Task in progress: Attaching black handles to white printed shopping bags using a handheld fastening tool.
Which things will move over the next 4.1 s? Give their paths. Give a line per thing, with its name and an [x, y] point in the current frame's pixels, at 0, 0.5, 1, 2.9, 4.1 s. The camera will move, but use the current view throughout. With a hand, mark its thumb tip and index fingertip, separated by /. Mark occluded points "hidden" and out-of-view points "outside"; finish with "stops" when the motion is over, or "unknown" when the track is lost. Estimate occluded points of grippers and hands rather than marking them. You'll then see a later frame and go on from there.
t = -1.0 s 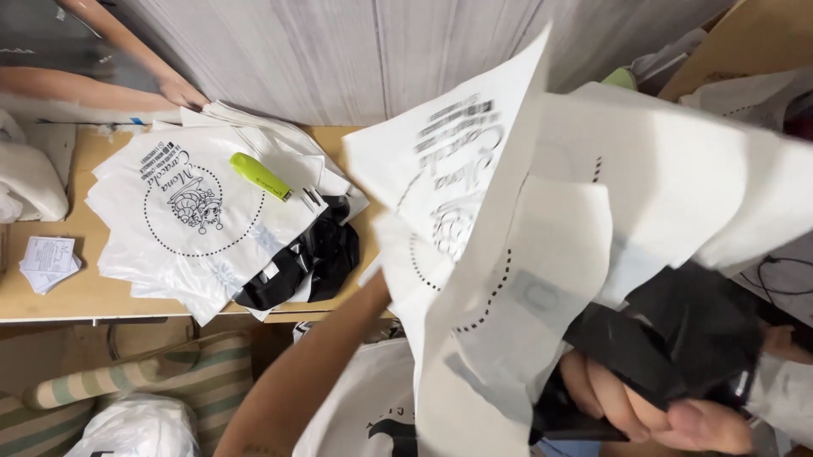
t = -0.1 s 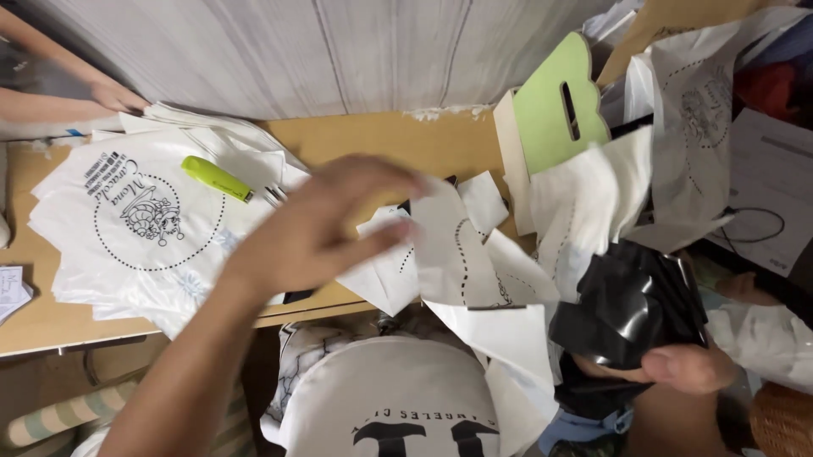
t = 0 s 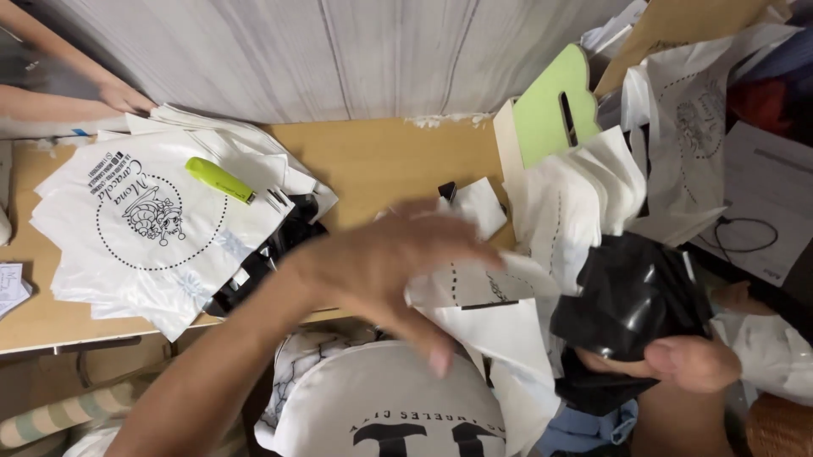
bunch of white printed bags with black handles: [578, 254] [525, 281] [521, 257] [494, 195] hidden
white printed bag with black handle: [467, 213] [467, 213] [467, 213] [9, 195] hidden
left hand: [446, 338]/[493, 262] [477, 382]/[521, 378] [457, 175]/[450, 169] [233, 205]/[236, 201] [433, 283]/[464, 264]
right hand: [658, 329]/[599, 298] [636, 249]/[606, 245] [608, 267]/[567, 278] [641, 117]/[604, 129] unknown

